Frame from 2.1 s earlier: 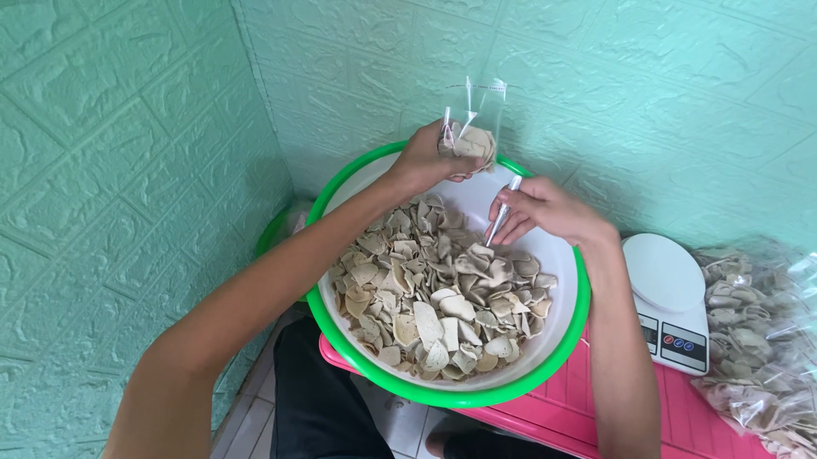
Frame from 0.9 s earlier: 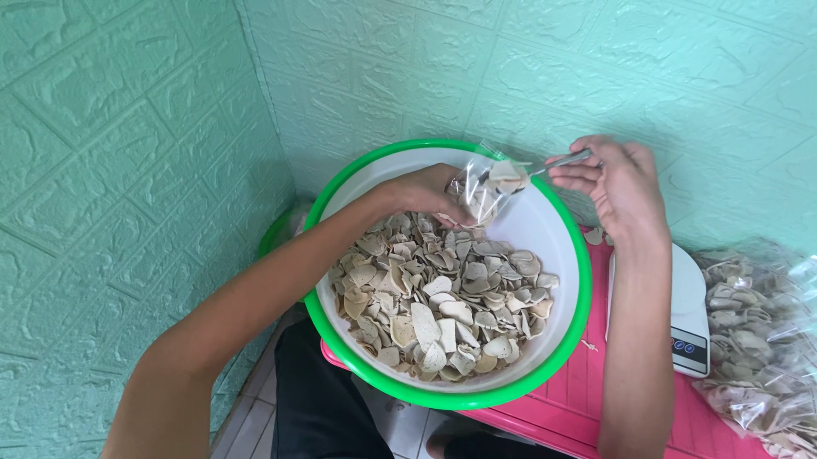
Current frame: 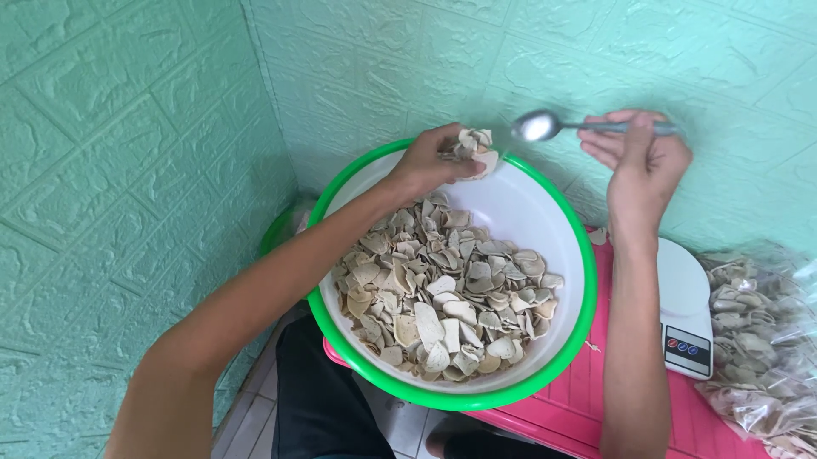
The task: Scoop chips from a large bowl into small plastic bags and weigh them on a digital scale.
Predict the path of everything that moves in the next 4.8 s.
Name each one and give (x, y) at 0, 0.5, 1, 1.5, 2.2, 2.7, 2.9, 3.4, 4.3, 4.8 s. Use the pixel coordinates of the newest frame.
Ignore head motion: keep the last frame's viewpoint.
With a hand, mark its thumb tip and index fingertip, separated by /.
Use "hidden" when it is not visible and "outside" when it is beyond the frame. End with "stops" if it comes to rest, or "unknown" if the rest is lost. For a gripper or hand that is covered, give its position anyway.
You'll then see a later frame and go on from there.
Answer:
small clear plastic bag of chips: (474, 149) (475, 137) (459, 117) (469, 125) (477, 134) (472, 172) (472, 188) (495, 184) (478, 184) (480, 181)
metal spoon: (585, 126) (504, 201) (492, 221) (495, 226) (504, 231) (511, 218) (527, 196) (574, 117) (560, 135) (557, 135)
left hand: (478, 173)/(478, 142) (482, 156)/(475, 134) (479, 153)/(459, 121) (485, 157)/(477, 137) (486, 155)/(480, 136) (482, 188)/(476, 170) (475, 206)/(475, 188) (490, 216)/(499, 188) (485, 170)/(480, 173) (487, 173)/(485, 171)
right hand: (637, 113)/(613, 113) (522, 180)/(506, 188) (507, 193)/(497, 211) (506, 199)/(497, 219) (506, 199)/(504, 226) (535, 171)/(523, 187) (576, 151)/(557, 160) (625, 113)/(603, 106) (605, 126)/(576, 131) (599, 131)/(572, 137)

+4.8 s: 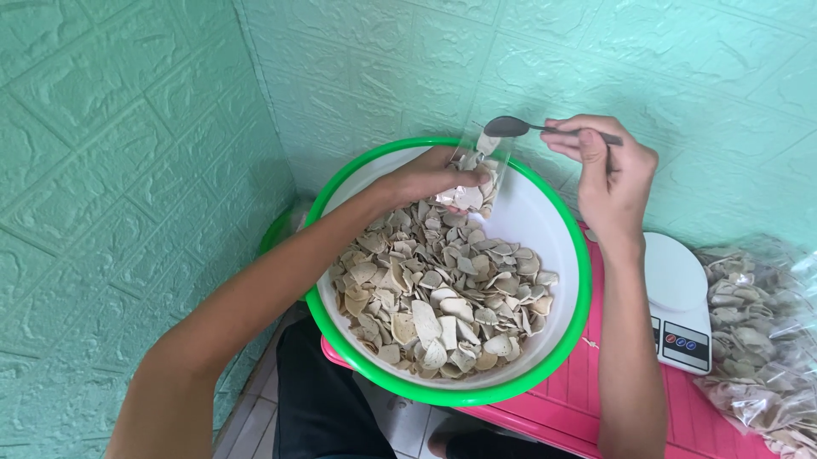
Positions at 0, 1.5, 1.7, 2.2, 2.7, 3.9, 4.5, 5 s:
small clear plastic bag of chips: (475, 179) (466, 132) (469, 133) (466, 133) (467, 155) (484, 186) (487, 185) (487, 176)
metal spoon: (549, 130) (501, 203) (495, 214) (498, 223) (503, 210) (573, 142) stops
left hand: (481, 170)/(480, 168) (475, 130)/(472, 129) (478, 130)/(473, 132) (484, 146)/(472, 131) (474, 180)/(466, 148) (474, 213)/(493, 184) (474, 214)/(499, 169) (477, 199)/(488, 168)
right hand: (591, 126)/(564, 132) (515, 179)/(503, 190) (517, 183)/(503, 198) (511, 183)/(502, 206) (533, 162)/(520, 178) (641, 124)/(620, 125) (638, 121)/(621, 124) (640, 123)/(626, 126)

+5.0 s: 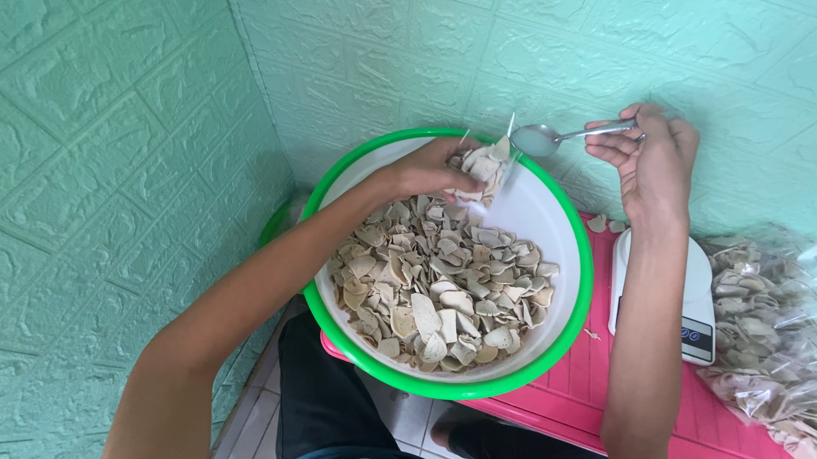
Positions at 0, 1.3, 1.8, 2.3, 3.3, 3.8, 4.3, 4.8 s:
small clear plastic bag of chips: (486, 168) (496, 139) (496, 150) (494, 149) (504, 156) (504, 151) (494, 154) (495, 154)
metal spoon: (572, 134) (456, 217) stops
left hand: (477, 192)/(488, 160) (489, 174)/(490, 122) (493, 173)/(490, 143) (493, 171)/(485, 134) (493, 186)/(492, 158) (498, 169)/(500, 142) (492, 173)/(483, 157) (494, 161)/(487, 150)
right hand: (643, 112)/(629, 115) (504, 165)/(518, 134) (506, 155)/(518, 156) (493, 166)/(505, 154) (487, 175)/(515, 170) (499, 154)/(519, 150) (501, 164)/(511, 148) (494, 167)/(510, 157)

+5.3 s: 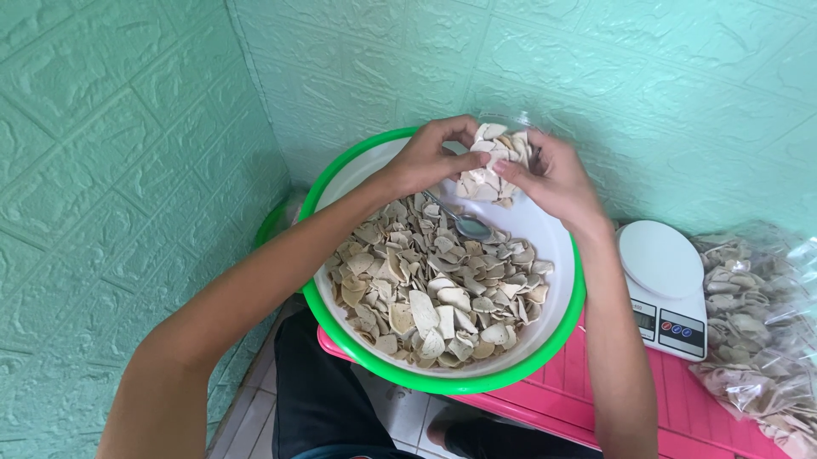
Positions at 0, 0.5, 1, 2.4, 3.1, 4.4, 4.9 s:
small clear plastic bag of chips: (495, 159) (581, 161) (663, 230) (651, 250) (651, 250) (646, 247) (633, 248)
left hand: (485, 158)/(482, 147) (484, 141)/(485, 141) (484, 160)/(489, 154) (478, 161)/(482, 149) (492, 170)/(498, 159) (486, 174)/(486, 161) (487, 175)/(489, 161)
right hand: (496, 169)/(507, 154) (595, 165)/(590, 137) (672, 228)/(671, 220) (755, 242)/(771, 215) outside (667, 246)/(679, 231) (652, 245)/(662, 240)

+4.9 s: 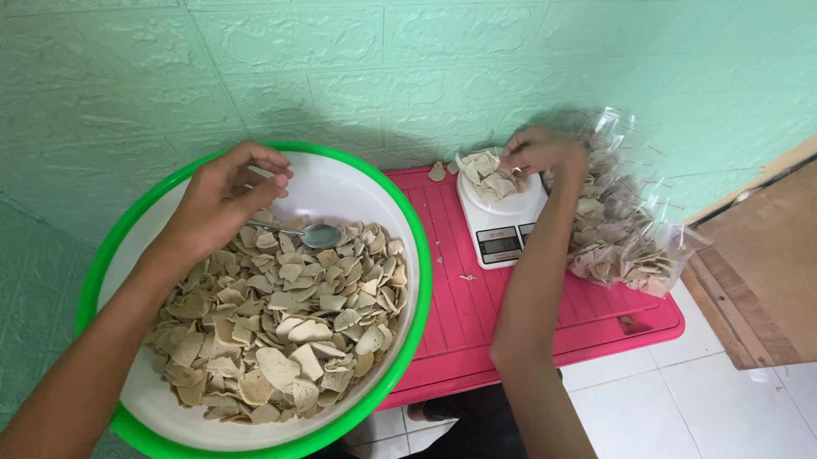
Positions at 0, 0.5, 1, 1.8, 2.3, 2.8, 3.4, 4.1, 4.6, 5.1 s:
small clear plastic bag of chips: (490, 175) (499, 167) (502, 129) (290, 132) (272, 167) (270, 177) (280, 188) (285, 185) (284, 186) (245, 160)
pinch of pale chips: hidden hidden hidden hidden hidden hidden hidden (269, 144) (273, 139) (295, 111)
left hand: (285, 182)/(286, 165) (285, 182)/(284, 165) (284, 183)/(284, 165) (261, 163)/(246, 112) (277, 184)/(257, 132) (278, 196)/(264, 141) (282, 206)/(275, 154) (276, 194)/(267, 150) (278, 196)/(267, 150) (238, 164)/(223, 135)
right hand: (499, 168)/(507, 158) (509, 145)/(513, 146) (527, 114)/(529, 114) (316, 110)/(318, 111) (285, 161)/(283, 137) (266, 152)/(259, 145) (284, 186)/(276, 159) (282, 157)/(280, 124) (285, 148)/(281, 125) (306, 118)/(302, 111)

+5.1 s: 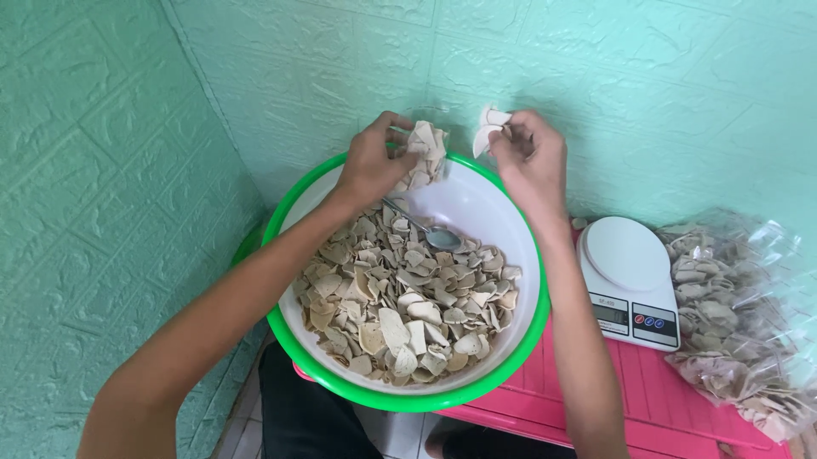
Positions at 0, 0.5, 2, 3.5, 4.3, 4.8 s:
small clear plastic bag of chips: (420, 156) (432, 132) (596, 175) (629, 236) (617, 237) (624, 227)
left hand: (415, 157)/(412, 130) (425, 141)/(419, 111) (443, 186)/(450, 151) (456, 184)/(463, 149) (455, 186)/(465, 151) (460, 188)/(470, 151)
right hand: (496, 137)/(495, 131) (462, 158)/(470, 129) (614, 176)/(616, 170) (670, 222)/(682, 221) (637, 233)/(647, 229) (644, 215)/(646, 215)

